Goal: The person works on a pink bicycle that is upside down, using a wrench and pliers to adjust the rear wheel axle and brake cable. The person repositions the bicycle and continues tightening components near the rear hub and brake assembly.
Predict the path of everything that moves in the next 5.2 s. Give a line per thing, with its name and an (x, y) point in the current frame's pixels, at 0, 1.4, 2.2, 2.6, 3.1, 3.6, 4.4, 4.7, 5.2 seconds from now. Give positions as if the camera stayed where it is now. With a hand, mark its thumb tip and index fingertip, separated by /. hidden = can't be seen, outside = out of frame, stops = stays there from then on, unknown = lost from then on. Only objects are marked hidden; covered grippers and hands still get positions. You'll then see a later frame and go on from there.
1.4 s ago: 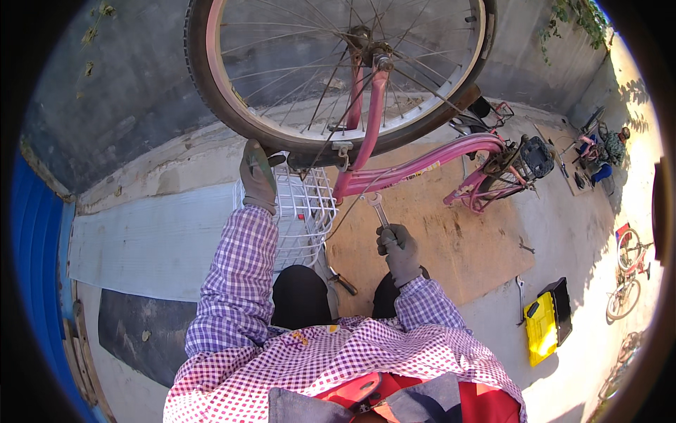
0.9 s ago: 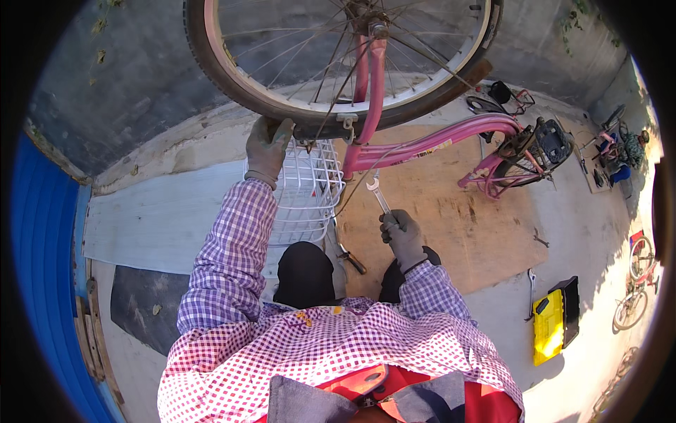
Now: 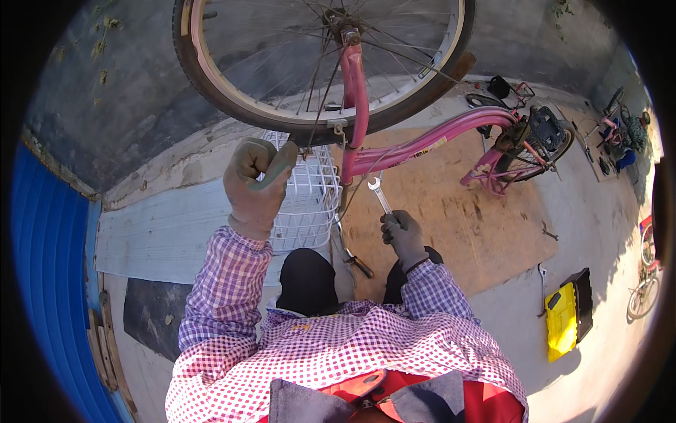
silver open-ended wrench: (383, 202) (379, 228) (372, 225) (377, 222) (379, 227) (375, 224) (373, 220) (379, 221) (382, 223)
left hand: (292, 155)/(266, 169) (386, 227)/(390, 229) (382, 220)/(384, 230) (387, 225)/(382, 236) (391, 238)/(378, 243) (383, 225)/(379, 235) (378, 224)/(381, 230) (383, 225)/(382, 234) (386, 224)/(384, 228)
right hand: (386, 220)/(383, 218) (385, 250)/(383, 245) (395, 239)/(404, 243) (397, 196)/(400, 197) (395, 197)/(396, 195) (392, 198)/(391, 195) (385, 193)/(386, 190) (374, 166)/(373, 171) (345, 131)/(351, 141)

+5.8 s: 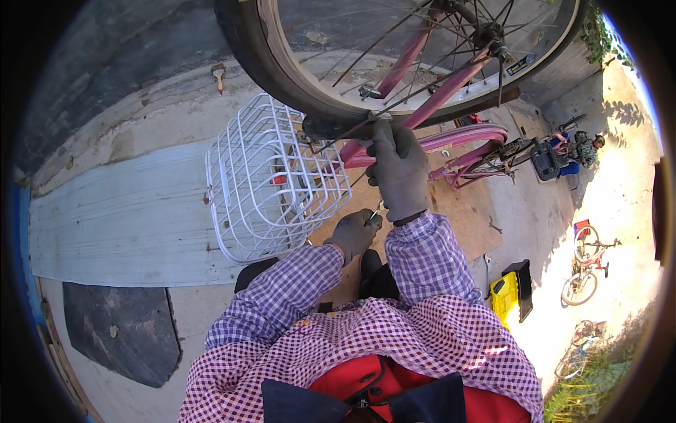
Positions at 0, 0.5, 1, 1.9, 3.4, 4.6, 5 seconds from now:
silver open-ended wrench: (373, 217) (375, 216) (375, 217) (375, 221) (378, 229) stops
left hand: (379, 221)/(373, 227) (381, 220)/(375, 226) (380, 221)/(376, 229) (381, 225)/(376, 232) (380, 237)/(377, 237) (385, 238)/(380, 242) (385, 242)/(381, 244)
right hand: (382, 125)/(377, 132) (381, 124)/(383, 126) (380, 125)/(383, 124) (371, 133)/(386, 134) (377, 135)/(385, 121) (383, 146)/(391, 134) (399, 152)/(412, 135)

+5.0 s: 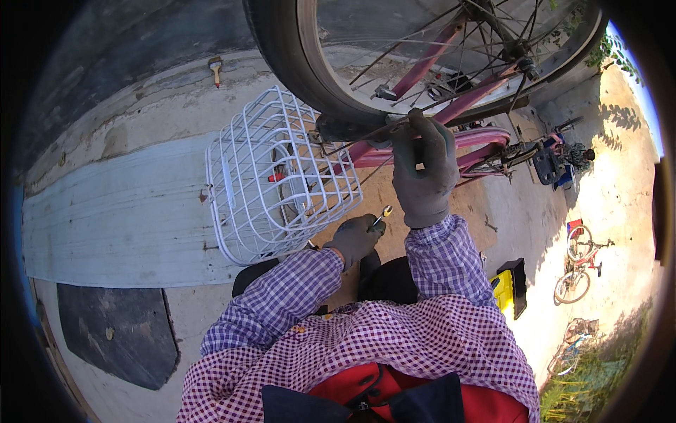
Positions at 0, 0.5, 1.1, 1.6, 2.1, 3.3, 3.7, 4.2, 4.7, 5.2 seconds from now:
silver open-ended wrench: (378, 220) (376, 221) (348, 227) (322, 250) (307, 263) (303, 223) (328, 214) (330, 258) (368, 269) (364, 275)
left hand: (381, 229)/(376, 232) (379, 230)/(375, 234) (359, 228)/(356, 230) (327, 246)/(325, 245) (313, 251)/(311, 253) (306, 230)/(299, 219) (326, 223)/(324, 212) (327, 267)/(324, 247) (355, 298)/(360, 263) (359, 305)/(358, 273)
right hand: (399, 135)/(412, 119) (389, 151)/(399, 144) (412, 201)/(412, 200) (411, 213)/(408, 209) (412, 253)/(409, 239) (405, 286)/(400, 263) (402, 295)/(401, 282) (382, 278)/(377, 271) (357, 279)/(350, 277) (357, 288)/(352, 282)

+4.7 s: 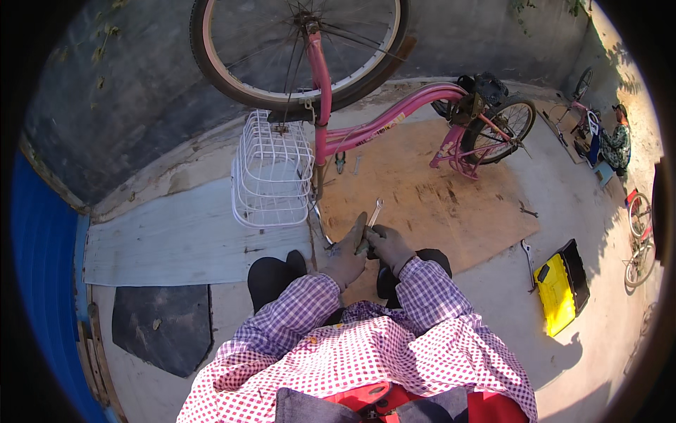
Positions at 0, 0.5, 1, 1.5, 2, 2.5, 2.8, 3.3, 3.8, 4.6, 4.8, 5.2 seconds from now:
silver open-ended wrench: (373, 222) (369, 227) (364, 211) (338, 181) hidden hidden hidden hidden hidden (362, 240) stops
green-handled pliers: (340, 162) (340, 162) (340, 162) (340, 162) (340, 162) (340, 162) (340, 162) (355, 172) (387, 195) (387, 195) (387, 195) (374, 167)
left hand: (363, 246)/(363, 214) (369, 254)/(364, 225) (360, 220)/(360, 218) (337, 186)/(333, 182) (322, 183)/(320, 179) (328, 176)/(325, 173) (332, 175)/(328, 173) (336, 187)/(333, 185) (357, 218)/(354, 218) (362, 245)/(351, 236) (355, 223)/(337, 207) (351, 212)/(337, 192)
right hand: (364, 231)/(363, 237) (365, 239)/(363, 238) (407, 227)/(398, 224) (448, 232)/(435, 231) (450, 224)/(437, 236) (449, 221)/(438, 235) (450, 217)/(438, 230) (452, 227)/(440, 237) (444, 246)/(432, 246) (422, 248)/(416, 238) (419, 236)/(414, 231) (414, 225)/(409, 223)

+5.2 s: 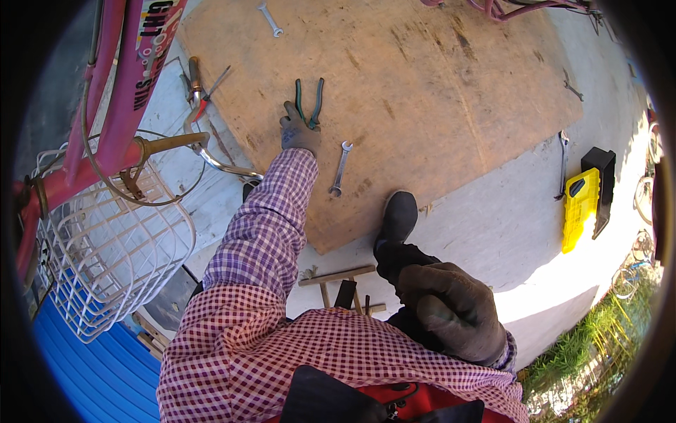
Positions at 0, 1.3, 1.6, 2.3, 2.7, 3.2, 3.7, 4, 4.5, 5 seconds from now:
green-handled pliers: (309, 114) outside outside hidden hidden hidden hidden hidden hidden hidden
left hand: (324, 132)/(292, 107) (279, 391)/(297, 358) (211, 354)/(229, 322) (70, 299)/(33, 269) unknown
right hand: (422, 310)/(415, 280) (320, 352)/(291, 367) (312, 402)/(299, 373) (229, 419)/(226, 373) (152, 403)/(161, 364) (125, 413)/(130, 365) (116, 422)/(122, 395) outside/(123, 405) (109, 421)/(112, 374) (106, 419)/(108, 376)

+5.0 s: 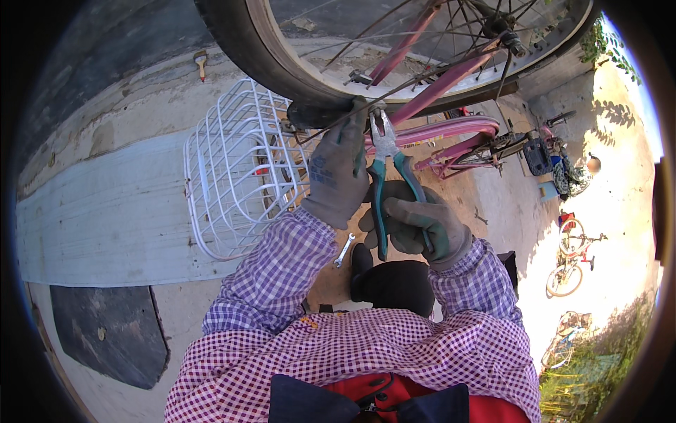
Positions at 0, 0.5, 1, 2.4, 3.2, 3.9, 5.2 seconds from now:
green-handled pliers: (390, 165) (393, 177) (400, 157) (407, 155) (404, 158) (400, 157) (384, 205)
right hand: (394, 202)/(375, 199) (392, 218)/(377, 216) (399, 204)/(407, 204) (401, 187)/(404, 190) (402, 202)/(398, 189) (401, 197)/(386, 190) (380, 229)/(367, 215)

